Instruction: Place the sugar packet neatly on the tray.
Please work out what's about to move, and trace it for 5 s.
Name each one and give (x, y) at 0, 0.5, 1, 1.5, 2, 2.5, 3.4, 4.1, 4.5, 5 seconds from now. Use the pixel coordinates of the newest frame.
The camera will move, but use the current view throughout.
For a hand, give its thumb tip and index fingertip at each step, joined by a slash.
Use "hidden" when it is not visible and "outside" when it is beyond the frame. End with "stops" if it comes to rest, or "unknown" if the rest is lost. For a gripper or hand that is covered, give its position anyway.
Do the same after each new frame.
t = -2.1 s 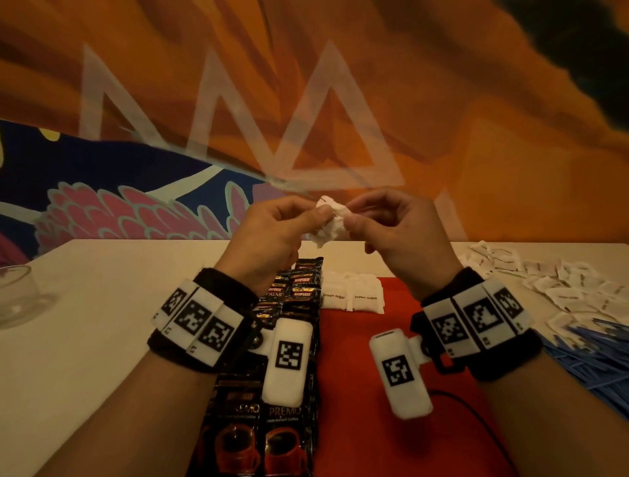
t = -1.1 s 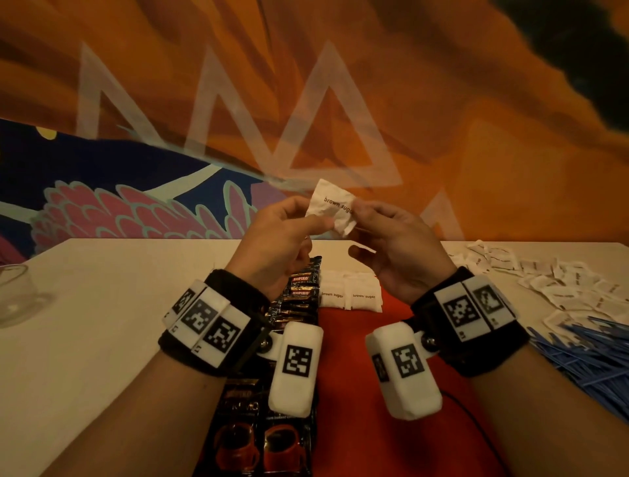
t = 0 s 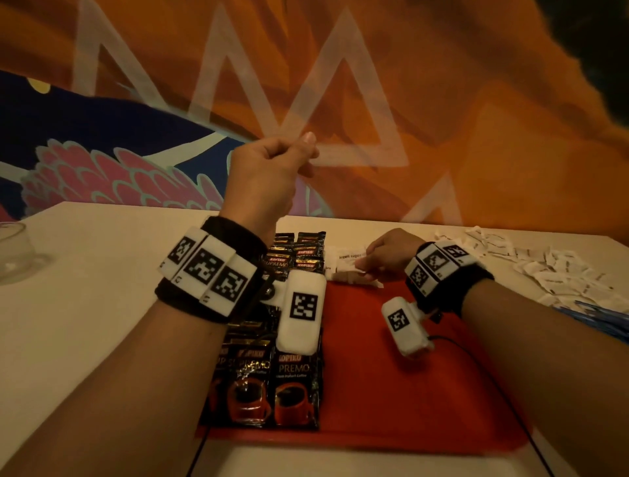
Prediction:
white brown-sugar packet: (350, 261) (337, 273) (335, 277) (339, 274) stops
white brown-sugar packet: hidden hidden hidden (307, 204) (357, 202) (358, 220) (353, 220) (365, 251) (368, 274) (370, 283)
left hand: (305, 131)/(316, 151) (302, 130)/(311, 150) (299, 129)/(315, 155) (286, 127)/(319, 165) (359, 194)/(353, 202) (359, 198)/(351, 192) (358, 188)/(357, 192) (325, 167)/(325, 170) (324, 162)/(325, 161) (321, 154)/(323, 158)
right hand: (357, 268)/(364, 268) (336, 275)/(360, 270) (339, 279)/(330, 268) (331, 195)/(332, 200) (356, 197)/(359, 198) (362, 198)/(360, 196) (354, 202)/(354, 201) (367, 251)/(374, 250) (367, 272)/(378, 269) (361, 279)/(353, 273)

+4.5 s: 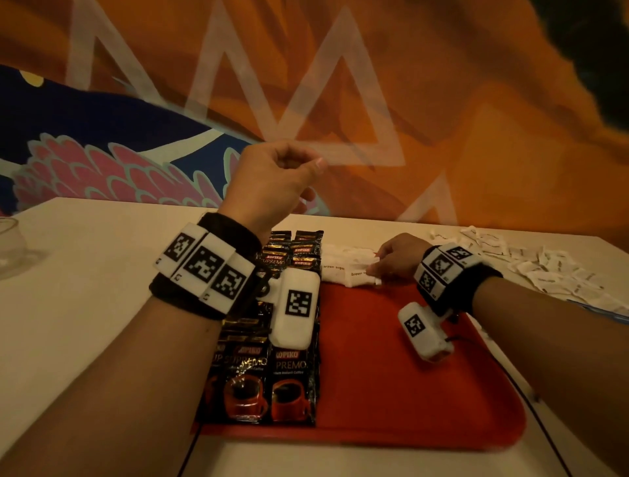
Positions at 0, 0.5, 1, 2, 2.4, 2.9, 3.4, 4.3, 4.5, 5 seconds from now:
bunch of white sugar packets: hidden hidden hidden (448, 247) (407, 195) (322, 193) (315, 198) (306, 180) (305, 182) (276, 157)
white brown-sugar packet: hidden hidden hidden hidden hidden hidden (344, 179) (360, 172) (357, 178) (355, 238)
left hand: (323, 159)/(323, 158) (320, 152)/(322, 155) (329, 153)/(330, 157) (328, 165)/(327, 169) (329, 151)/(336, 164) (327, 144)/(353, 161) (322, 174)/(326, 158) (338, 150)/(341, 162) (332, 152)/(337, 166) (311, 140)/(309, 153)
right hand: (363, 270)/(375, 267) (357, 277)/(350, 271) (383, 250)/(380, 239) (452, 251)/(451, 240) (402, 200)/(401, 183) (319, 201)/(325, 171) (339, 191)/(356, 184) (367, 177)/(357, 170) (356, 185)/(356, 181) (363, 243)/(371, 242)

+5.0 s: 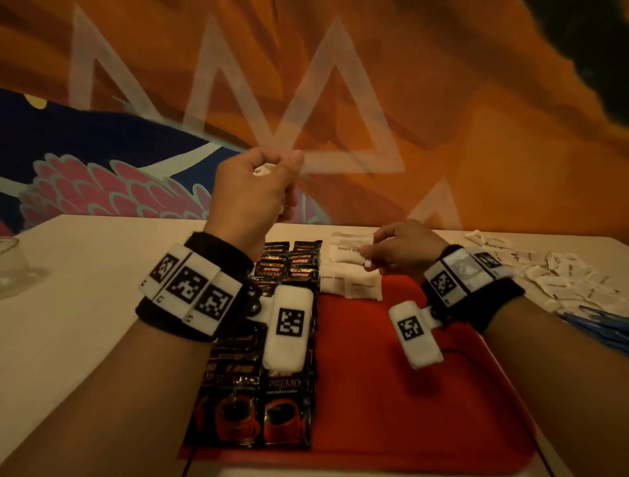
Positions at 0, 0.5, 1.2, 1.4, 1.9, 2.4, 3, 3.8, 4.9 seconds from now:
bunch of white sugar packets: (264, 170) (255, 158) (257, 159) (276, 182) (312, 225) (298, 223) (299, 191) (294, 193) (282, 180)
white brown-sugar packet: (351, 249) (337, 279) (330, 289) (334, 286) stops
white brown-sugar packet: hidden hidden hidden hidden (322, 202) (350, 199) (348, 186) (344, 205) (365, 289)
left hand: (299, 151)/(297, 164) (288, 140)/(286, 154) (289, 143)/(287, 157) (294, 145)/(300, 165) (323, 154)/(330, 183) (314, 184)/(329, 194) (332, 193)/(334, 177) (325, 178)/(332, 193) (313, 167)/(318, 184)
right hand: (361, 253)/(369, 252) (349, 284)/(353, 278) (337, 288)/(325, 281) (328, 268)/(329, 257) (319, 207)/(324, 212) (357, 195)/(360, 193) (342, 200)/(345, 186) (346, 205)/(345, 211) (359, 278)/(365, 268)

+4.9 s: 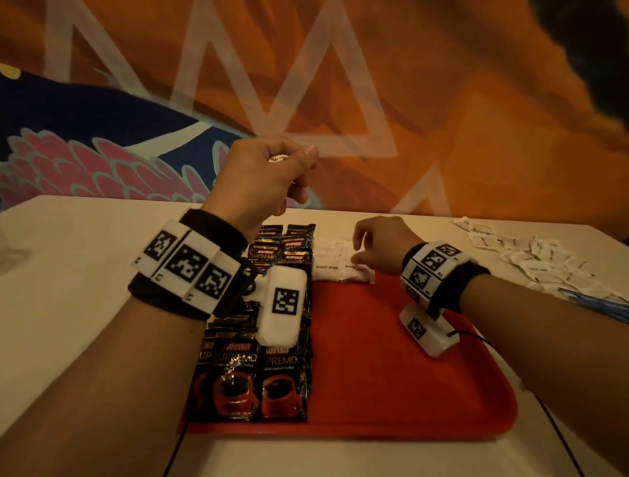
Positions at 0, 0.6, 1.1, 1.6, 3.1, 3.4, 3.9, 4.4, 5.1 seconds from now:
bunch of white sugar packets: (279, 159) (281, 160) (303, 207) (302, 184) hidden hidden hidden hidden hidden
white brown-sugar packet: hidden hidden (312, 187) (336, 171) (349, 180) (343, 201) (330, 268) (325, 276) (332, 273)
left hand: (311, 147)/(316, 164) (311, 140)/(318, 166) (313, 127)/(332, 166) (348, 177)/(342, 180) (340, 181)/(341, 175) (331, 168)/(328, 176) (305, 136)/(305, 147) (302, 135)/(304, 147) (319, 158)/(329, 173)
right hand: (352, 261)/(359, 251) (342, 266)/(343, 255) (315, 188)/(318, 189) (348, 169)/(345, 184) (359, 162)/(355, 170) (340, 203)/(345, 201) (329, 270)/(337, 261) (323, 270)/(335, 252) (326, 189)/(330, 184)

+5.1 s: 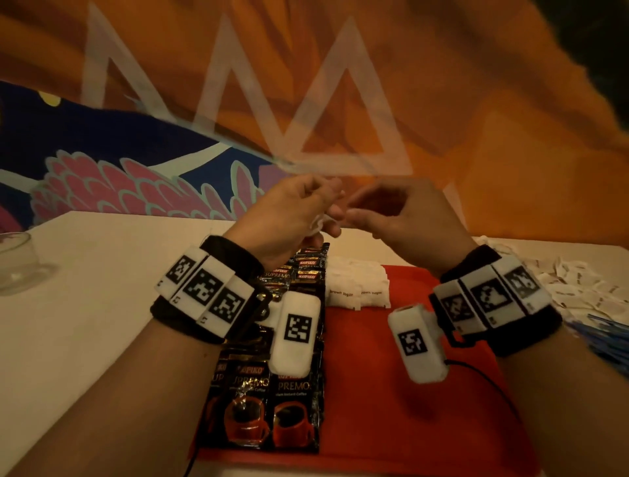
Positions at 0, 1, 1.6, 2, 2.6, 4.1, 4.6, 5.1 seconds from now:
white brown-sugar packet: (320, 222) (352, 216) (351, 207) (346, 200) (363, 248) (375, 303) stops
white brown-sugar packet: hidden hidden hidden hidden hidden (316, 211) (345, 197) (331, 175)
left hand: (334, 181)/(343, 196) (347, 208)/(349, 213) (336, 177)/(341, 190) (332, 172)/(334, 180) (320, 157)/(313, 180) (298, 132)/(338, 177) (354, 192)/(355, 195) (314, 157)/(323, 162)
right hand: (341, 211)/(345, 207) (365, 217)/(362, 212) (357, 227)/(363, 208) (368, 186)/(377, 181) (364, 252)/(357, 236) (326, 198)/(330, 196) (356, 193)/(356, 204) (345, 221)/(353, 200)

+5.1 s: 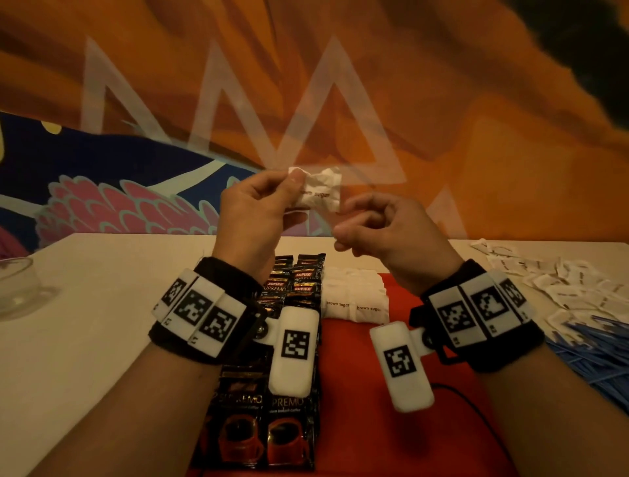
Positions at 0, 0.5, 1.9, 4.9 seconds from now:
white brown-sugar packet: (316, 189) (336, 208) (334, 309) (348, 311)
left hand: (299, 173)/(308, 176) (324, 191)/(328, 185) (286, 165)/(287, 160) (310, 192)/(313, 180)
right hand: (332, 233)/(339, 212) (343, 196)/(345, 187) (344, 307)/(335, 297) (533, 294)/(521, 290)

